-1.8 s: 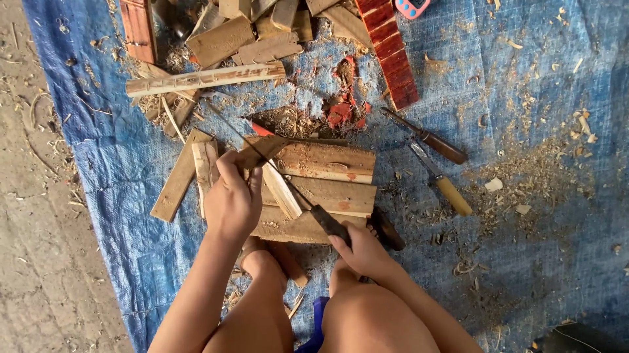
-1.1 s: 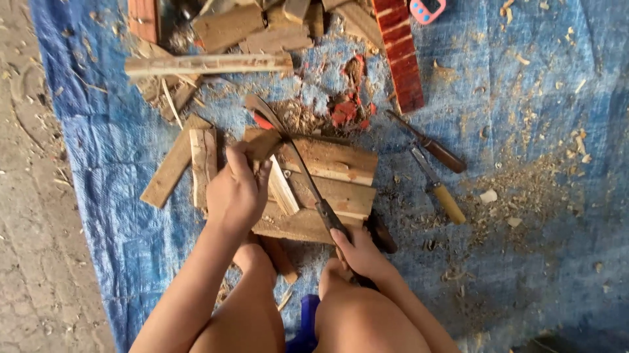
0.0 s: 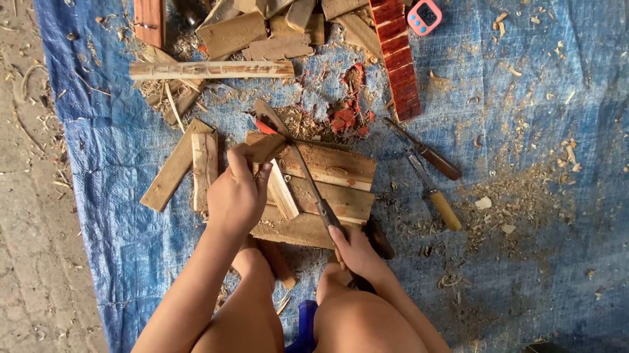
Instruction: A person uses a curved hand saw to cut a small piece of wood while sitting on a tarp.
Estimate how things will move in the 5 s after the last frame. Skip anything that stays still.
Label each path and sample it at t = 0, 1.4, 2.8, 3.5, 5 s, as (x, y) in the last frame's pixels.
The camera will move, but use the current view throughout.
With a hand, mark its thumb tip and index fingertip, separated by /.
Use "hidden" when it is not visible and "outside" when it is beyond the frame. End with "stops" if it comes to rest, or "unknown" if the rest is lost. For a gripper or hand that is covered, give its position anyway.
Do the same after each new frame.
long-handled curved billhook blade: (316, 191) (315, 184) (336, 182) (316, 189) (319, 189)
short brown wood slat: (260, 150) (156, 172) stops
short pale split wood piece: (281, 190) (281, 190) (260, 152) (279, 161) (274, 160)
left hand: (270, 163)/(248, 154) (150, 203)/(159, 208) (254, 175)/(246, 166) (270, 175)/(258, 169) (262, 174)/(261, 171)
right hand: (330, 227)/(336, 265) (327, 225)/(327, 240) (336, 225)/(336, 237) (328, 227)/(336, 247) (334, 221)/(334, 243)

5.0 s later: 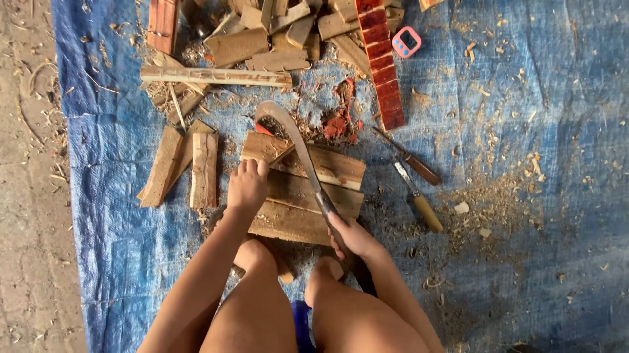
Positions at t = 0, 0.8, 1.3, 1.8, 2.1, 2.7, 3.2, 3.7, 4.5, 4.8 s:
long-handled curved billhook blade: (316, 184) (325, 184) (324, 171) (317, 176) (335, 163) (319, 174) (318, 180) stops
left hand: (262, 173)/(261, 170) (263, 172)/(262, 169) (264, 171)/(263, 168) (265, 172)/(262, 169) (267, 172)/(263, 169) (267, 177)/(264, 169) (274, 176)/(263, 172) stops
right hand: (330, 214)/(329, 236) (334, 213)/(343, 230) (331, 207)/(340, 224) (331, 213)/(341, 230) (339, 209)/(346, 212) (330, 206)/(338, 226) (328, 208)/(338, 229) (332, 206)/(333, 232) (331, 212)/(342, 235) (331, 216)/(341, 239)

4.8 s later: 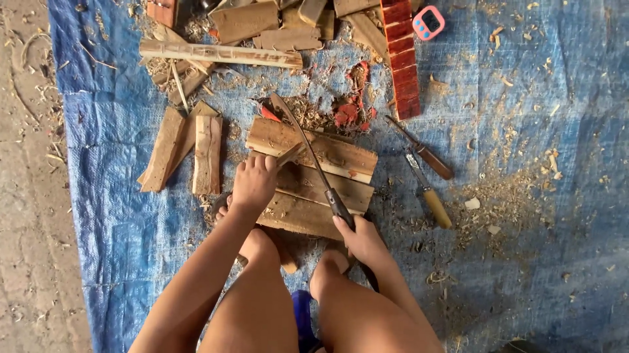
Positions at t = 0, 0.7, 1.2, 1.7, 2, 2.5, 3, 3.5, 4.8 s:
long-handled curved billhook blade: (325, 181) (322, 187) (328, 183) (329, 180) (328, 180) (336, 181) (332, 184) (344, 171) (331, 176)
short pale split wood piece: (283, 158) (287, 161) (290, 159) (289, 152) (289, 150) (291, 150) (292, 154) (294, 151) (297, 155)
left hand: (278, 168)/(268, 166) (280, 169)/(268, 166) (286, 177)/(276, 156) (280, 168)/(277, 159) (275, 163)/(273, 160) (274, 161)/(272, 161) (275, 165)/(274, 165) (276, 163)/(276, 165) (282, 165)/(279, 164)
right hand: (336, 217)/(345, 242) (332, 218)/(344, 239) (335, 219)/(342, 242) (338, 216)/(343, 240) (339, 213)/(344, 235) (343, 213)/(353, 232) (344, 216)/(352, 236) (350, 209)/(354, 224) (340, 211)/(345, 233)

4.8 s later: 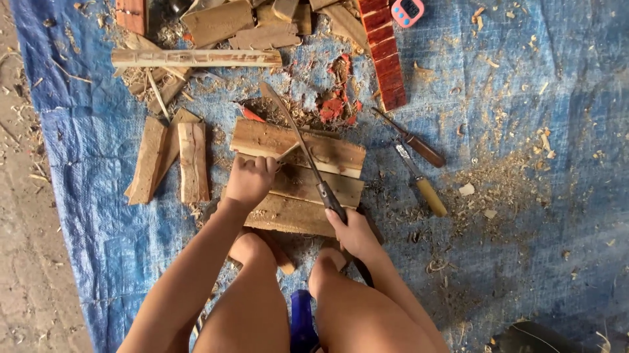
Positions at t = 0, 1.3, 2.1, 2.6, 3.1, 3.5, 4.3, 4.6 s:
long-handled curved billhook blade: (317, 176) (319, 188) (321, 186) (333, 170) (324, 184) (318, 179) stops
right hand: (329, 210)/(335, 232) (335, 212)/(343, 232) (336, 218)/(336, 241) (343, 214)/(348, 221) (335, 218)/(341, 242) (331, 211)/(338, 232) stops

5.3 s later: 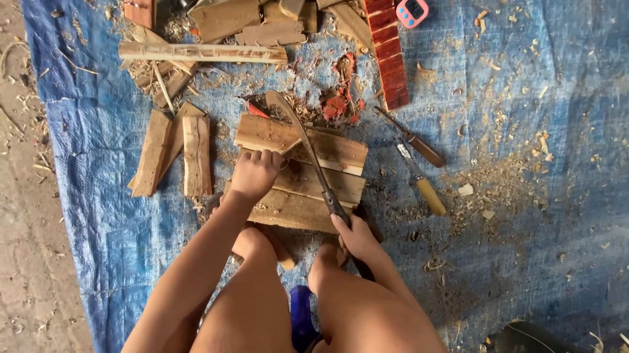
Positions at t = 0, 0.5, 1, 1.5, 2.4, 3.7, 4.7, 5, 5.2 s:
long-handled curved billhook blade: (324, 183) (324, 179) (328, 176) (322, 179) (323, 173) (319, 176) (321, 179) (326, 168) (352, 161)
short pale split wood piece: (284, 151) (282, 147) (269, 150) (275, 150) (283, 150) (284, 147) (284, 151) (287, 147) (288, 145)
right hand: (334, 216)/(339, 236) (332, 215)/(333, 241) (335, 214)/(333, 231) (330, 216)/(336, 242) (333, 212)/(339, 233) (329, 209)/(338, 231) (336, 209)/(334, 233) (332, 205)/(338, 233) (351, 203)/(348, 220)

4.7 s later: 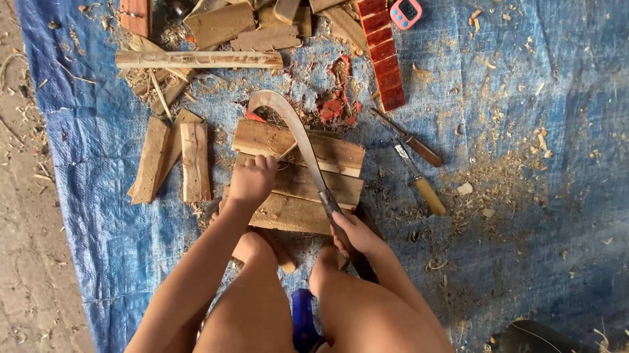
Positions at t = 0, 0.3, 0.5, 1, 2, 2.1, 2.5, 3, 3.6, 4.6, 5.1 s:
long-handled curved billhook blade: (319, 182) (323, 171) (348, 164) (320, 179) (321, 182) (321, 182) (319, 177) (324, 173) (323, 170) (322, 167) (316, 165)
left hand: (267, 170)/(265, 167) (268, 169)/(265, 167) (268, 169)/(266, 167) (265, 166)/(265, 165) (268, 167)/(266, 165) (268, 167)/(267, 165) (267, 168)/(267, 166) (270, 166)/(269, 165) (270, 166)/(270, 166) (279, 167)/(278, 169) (287, 156)/(278, 174)
right hand: (335, 211)/(334, 236) (330, 208)/(337, 236) (348, 205)/(346, 222) (333, 214)/(336, 236) (332, 212)/(343, 233) (330, 210)/(343, 231) (328, 214)/(346, 222) (339, 208)/(359, 206) (342, 209)/(357, 215) (334, 201)/(356, 202) (331, 199)/(347, 201)

